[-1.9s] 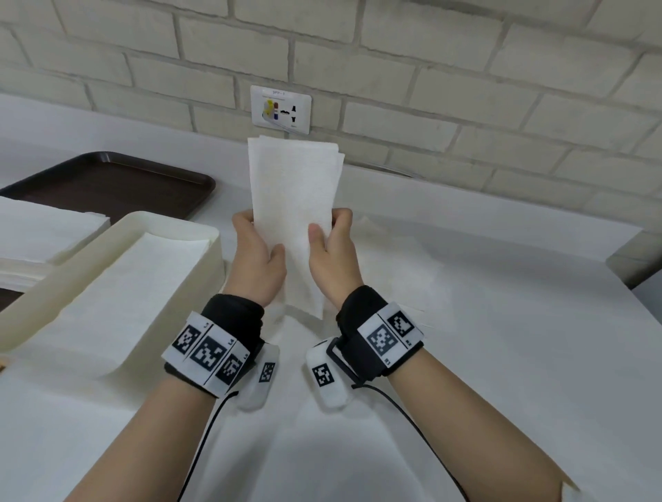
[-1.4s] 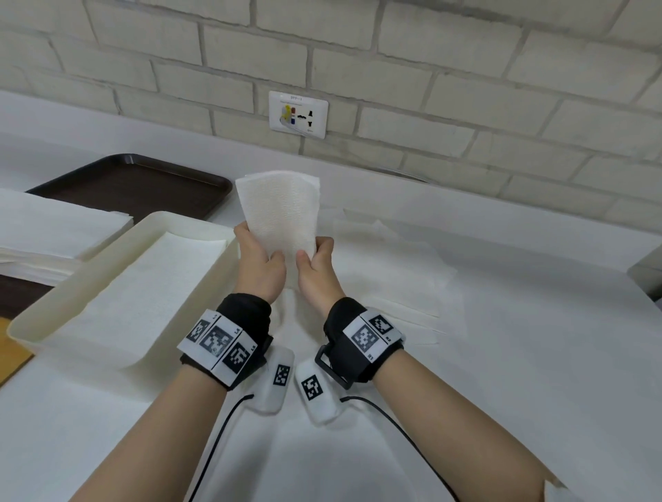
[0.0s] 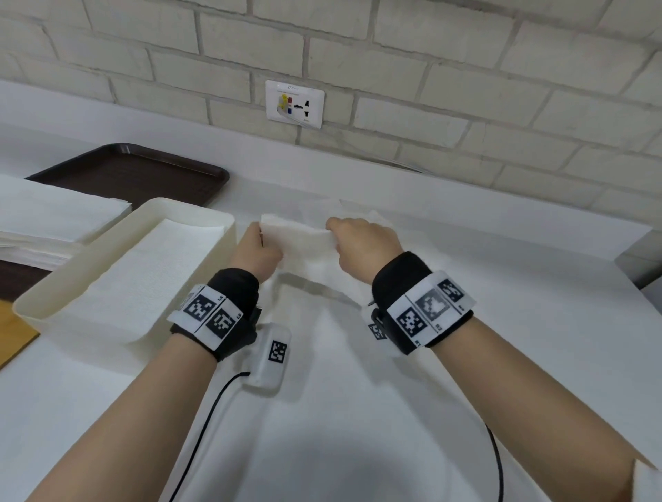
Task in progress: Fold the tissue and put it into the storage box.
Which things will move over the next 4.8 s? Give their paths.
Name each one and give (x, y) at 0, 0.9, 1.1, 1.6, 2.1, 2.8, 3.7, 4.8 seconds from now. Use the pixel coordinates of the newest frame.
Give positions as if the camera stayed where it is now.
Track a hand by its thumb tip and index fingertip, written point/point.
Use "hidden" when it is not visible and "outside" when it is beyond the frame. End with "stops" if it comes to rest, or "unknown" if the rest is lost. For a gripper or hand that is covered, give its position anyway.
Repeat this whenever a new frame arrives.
white folded tissue bunch: (302, 248) (310, 244) (300, 238) (218, 255) (154, 254) (156, 270) (158, 263) (150, 273)
left hand: (275, 250)/(270, 229) (287, 248)/(271, 246) (279, 260)/(275, 241) (180, 257)/(198, 226) (117, 288)/(121, 254) (171, 311)/(180, 273) (174, 285)/(171, 266) (336, 265)/(330, 245)
right hand: (350, 235)/(330, 226) (331, 225)/(326, 215) (319, 226)/(310, 223) (262, 205)/(254, 180) (209, 191)/(183, 185) (188, 266)/(168, 244) (187, 240)/(176, 233) (363, 260)/(359, 264)

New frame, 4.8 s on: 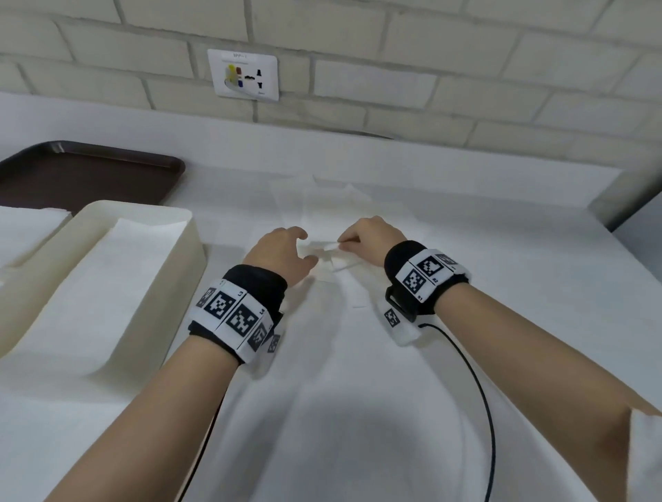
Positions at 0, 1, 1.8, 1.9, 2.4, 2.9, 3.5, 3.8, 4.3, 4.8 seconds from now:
white folded tissue bunch: (326, 233) (328, 228) (271, 232) (271, 231) (300, 223) (336, 190) (332, 173) (338, 211) (343, 213) (334, 213)
left hand: (314, 252)/(305, 230) (314, 198)/(318, 187) (246, 217)/(221, 176) (243, 221)/(215, 171) (224, 223)/(244, 190) (239, 213)/(238, 189) (279, 221)/(289, 228) (300, 186)/(313, 194) (340, 183)/(323, 175) (305, 178)/(302, 175)
right hand: (342, 241)/(338, 245) (365, 164)/(359, 177) (334, 267)/(327, 245) (342, 258)/(330, 246) (367, 170)/(369, 186) (405, 122)/(408, 148) (404, 118)/(397, 117) (378, 162)/(377, 166) (355, 185)/(348, 177) (388, 170)/(381, 171)

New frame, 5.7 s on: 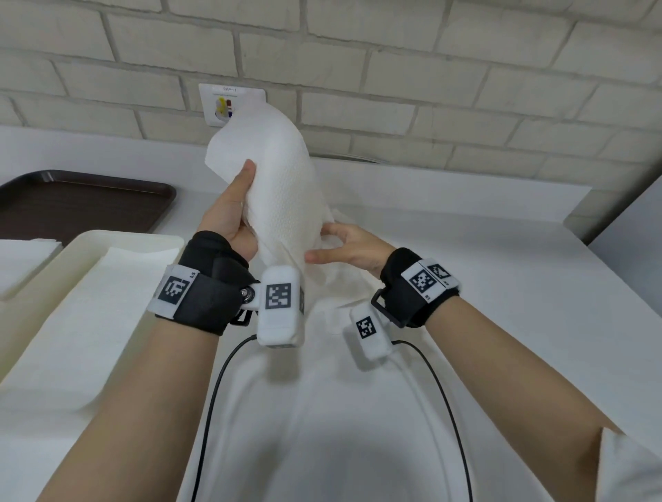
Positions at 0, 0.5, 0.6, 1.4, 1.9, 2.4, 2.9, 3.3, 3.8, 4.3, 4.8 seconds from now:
white folded tissue bunch: (274, 197) (279, 216) (285, 220) (322, 241) (314, 237) (281, 234) (304, 223) (288, 250) (279, 240) (274, 240) (272, 217)
left hand: (256, 164)/(273, 169) (221, 179)/(225, 185) (220, 184)/(222, 190) (257, 248)/(276, 231) (257, 193)/(266, 221) (223, 198)/(235, 221) (252, 198)/(271, 209) (243, 193)/(258, 191) (258, 247)/(249, 220) (247, 237)/(246, 218) (261, 238)/(227, 199)
right hand: (304, 258)/(299, 236) (333, 229)/(331, 238) (341, 227)/(337, 235) (359, 166)/(359, 181) (338, 213)/(335, 222) (359, 194)/(358, 185) (312, 210)/(342, 155) (294, 230)/(306, 227) (288, 253)/(295, 217) (274, 258)/(288, 228) (286, 243)/(294, 224)

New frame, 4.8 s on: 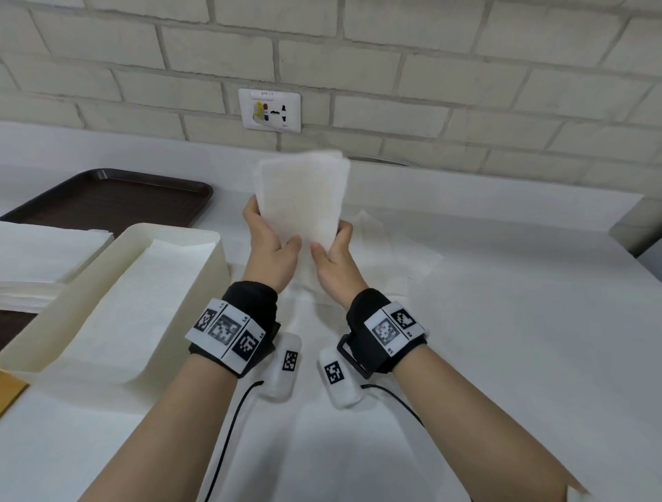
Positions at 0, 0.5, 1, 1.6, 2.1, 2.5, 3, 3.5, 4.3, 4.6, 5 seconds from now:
white folded tissue bunch: (303, 215) (299, 230) (307, 267) (310, 254) (286, 270) (167, 257) (147, 299) (139, 301) (132, 308) stops
white folded tissue bunch: hidden hidden hidden hidden hidden hidden hidden hidden (332, 268) (351, 274) (374, 266)
left hand: (292, 236)/(261, 197) (279, 239)/(270, 215) (284, 266)/(284, 249) (285, 244)/(255, 242) (243, 281)/(263, 249) (117, 277)/(137, 267) (105, 356)/(114, 310) (144, 331)/(173, 309) (321, 285)/(322, 284) (349, 300)/(341, 285) (361, 270)/(355, 246)
right hand: (315, 241)/(324, 223) (319, 235)/(318, 217) (346, 253)/(327, 242) (330, 229)/(324, 212) (308, 230)/(315, 204) (226, 190)/(201, 166) (198, 249)/(171, 246) (175, 283)/(156, 271) (371, 329)/(360, 298) (373, 306)/(360, 302) (367, 243)/(371, 248)

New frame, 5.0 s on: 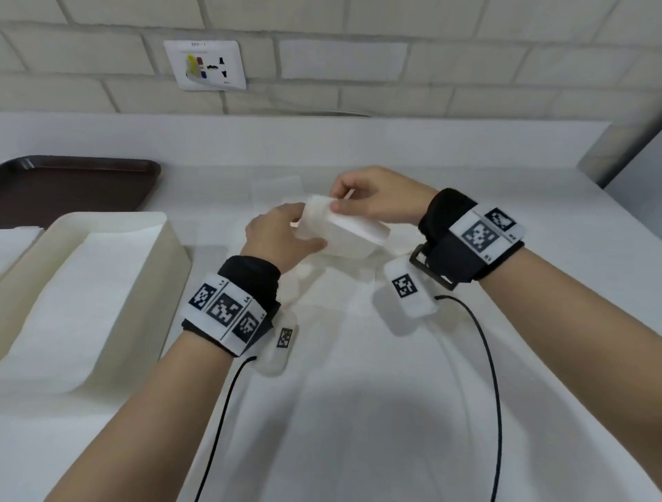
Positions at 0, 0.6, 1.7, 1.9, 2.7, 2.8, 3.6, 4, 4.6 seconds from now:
white folded tissue bunch: (336, 228) (274, 226) (314, 193) (318, 188) (321, 201) (320, 206) (311, 217) (300, 215) (308, 216)
left hand: (326, 234)/(318, 209) (242, 207)/(249, 206) (190, 205)/(151, 130) (224, 201)/(250, 162) (260, 174)/(283, 200) (274, 179)/(296, 190) (258, 175)/(281, 194) (230, 183)/(249, 188) (265, 185)/(288, 181)
right hand: (328, 205)/(332, 209) (346, 287)/(334, 241) (369, 109)/(373, 113) (363, 99)/(368, 99) (350, 127)/(363, 119) (345, 135)/(359, 127) (337, 147)/(343, 145) (388, 106)/(381, 109) (321, 124)/(326, 126)

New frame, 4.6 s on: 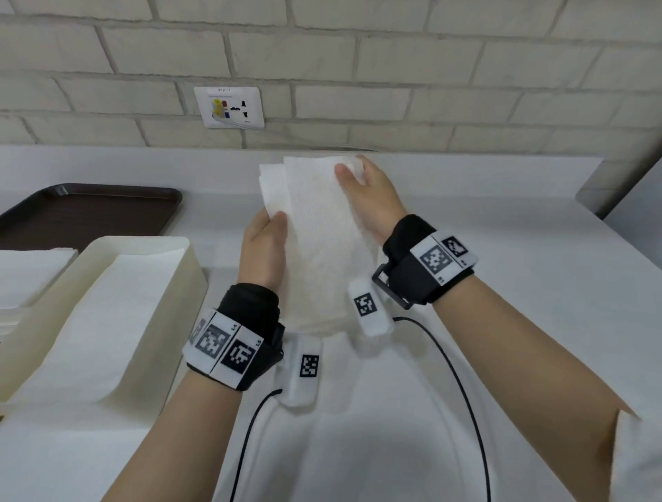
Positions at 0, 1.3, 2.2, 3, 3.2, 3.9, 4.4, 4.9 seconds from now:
white folded tissue bunch: (321, 243) (313, 222) (304, 226) (300, 253) (298, 263) (256, 256) (126, 263) (120, 314)
left hand: (282, 215)/(303, 212) (295, 234)/(287, 209) (282, 239)/(274, 220) (267, 258)/(270, 246) (275, 268)/(250, 248) (228, 285)/(226, 245) (44, 302)/(80, 298) (80, 383)/(82, 337)
right hand: (333, 162)/(337, 163) (328, 218)/(336, 210) (328, 218)/(329, 203) (337, 234)/(315, 225) (332, 246)/(314, 242) (275, 229)/(284, 193) (167, 198)/(148, 167) (165, 251)/(149, 261)

